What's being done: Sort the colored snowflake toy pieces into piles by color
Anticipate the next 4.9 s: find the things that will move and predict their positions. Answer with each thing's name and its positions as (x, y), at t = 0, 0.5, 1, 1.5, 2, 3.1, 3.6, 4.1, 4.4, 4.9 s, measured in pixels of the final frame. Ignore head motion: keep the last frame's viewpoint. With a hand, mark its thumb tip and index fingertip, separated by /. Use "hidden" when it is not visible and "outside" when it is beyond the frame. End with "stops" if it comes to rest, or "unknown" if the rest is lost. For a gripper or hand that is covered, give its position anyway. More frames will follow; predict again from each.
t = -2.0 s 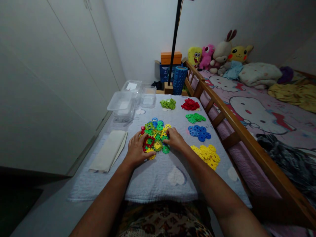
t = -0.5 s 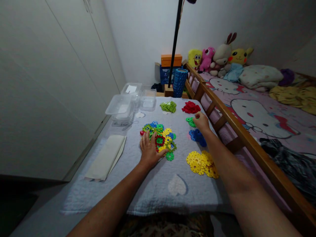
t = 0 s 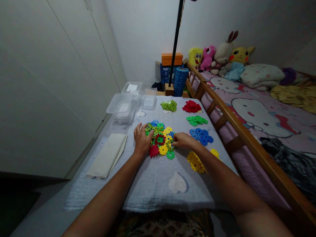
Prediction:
lime square frame piece: (170, 143) (172, 131) (169, 114) (168, 110) (166, 110) hidden hidden hidden hidden hidden
red square frame piece: (160, 140) (160, 140) (160, 140) (160, 140) (160, 141) hidden hidden (188, 108) hidden hidden
left hand: (151, 131)/(148, 125) (146, 127)/(145, 125) (146, 127)/(146, 126) (146, 128)/(146, 126) (146, 128)/(147, 127) (146, 127)/(146, 126) (147, 128)/(147, 126) (147, 128)/(147, 126) (147, 128)/(147, 126) (144, 127)/(145, 126)
right hand: (173, 145)/(175, 144) (175, 131)/(177, 131) (170, 113)/(174, 111) (171, 114)/(174, 111) (162, 137)/(161, 136) unknown

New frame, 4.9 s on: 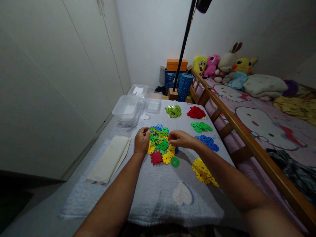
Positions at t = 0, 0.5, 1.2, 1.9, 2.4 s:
red solid square piece: (157, 157) (155, 158) (191, 113) (197, 112) hidden
left hand: (149, 131)/(150, 130) (146, 131)/(148, 129) (145, 130)/(146, 129) (145, 130)/(146, 129) (139, 128)/(143, 128)
right hand: (170, 143)/(170, 143) (156, 165)/(156, 156) (190, 117)/(194, 116) (198, 115)/(198, 112) (181, 119)/(180, 118)

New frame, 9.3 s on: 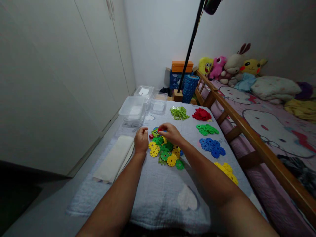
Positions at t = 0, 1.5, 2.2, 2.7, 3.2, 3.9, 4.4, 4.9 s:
small red connector piece: (160, 130) (202, 120) hidden hidden hidden hidden hidden hidden
small red connector piece: (151, 136) (151, 136) (151, 136) (152, 137) (162, 126) (209, 121) (207, 120) (205, 120)
right hand: (159, 132)/(159, 131) (203, 122)/(202, 121) (196, 119)/(193, 119) (154, 137)/(150, 134) (162, 128)/(160, 126) (209, 121)/(209, 121) (207, 122)/(207, 121) (205, 122)/(205, 123)

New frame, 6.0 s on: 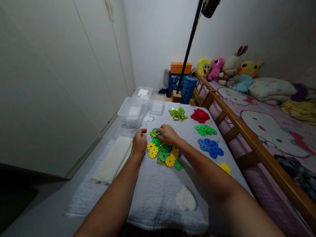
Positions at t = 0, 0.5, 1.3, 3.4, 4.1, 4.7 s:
lime square frame piece: (155, 133) (153, 132) (174, 121) (176, 115) hidden hidden
right hand: (159, 136)/(156, 133) (157, 132)/(156, 133) (174, 121)/(177, 121) unknown

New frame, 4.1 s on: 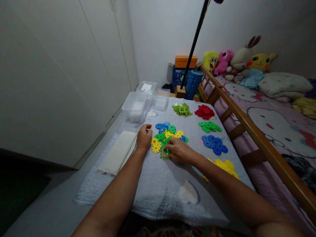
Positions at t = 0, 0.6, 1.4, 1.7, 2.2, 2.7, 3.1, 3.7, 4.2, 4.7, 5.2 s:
lime square frame piece: (165, 154) (164, 155) (167, 140) (179, 119) (184, 113) (183, 112) hidden hidden hidden hidden hidden
bunch of mixed-color snowflake pieces: (165, 136) (165, 136) (165, 136) (165, 136) (165, 136) (165, 136) (172, 140) (172, 140) (173, 139) (174, 142) (177, 142)
left hand: (150, 130)/(152, 126) (150, 131)/(152, 127) (150, 131)/(152, 127) (151, 131)/(152, 127) (152, 131)/(154, 129) (158, 131)/(157, 127) (162, 135)/(160, 129) (163, 136)/(161, 128) (163, 136)/(162, 129) (163, 133)/(160, 125) (168, 131)/(167, 125)
right hand: (169, 154)/(164, 150) (166, 160)/(164, 152) (170, 137)/(169, 140) (182, 118)/(182, 121) (185, 111)/(187, 112) (186, 113)/(187, 112) (180, 121)/(179, 119) (178, 123)/(175, 119) (180, 126)/(179, 121) (168, 160)/(179, 140) (168, 153)/(178, 139)

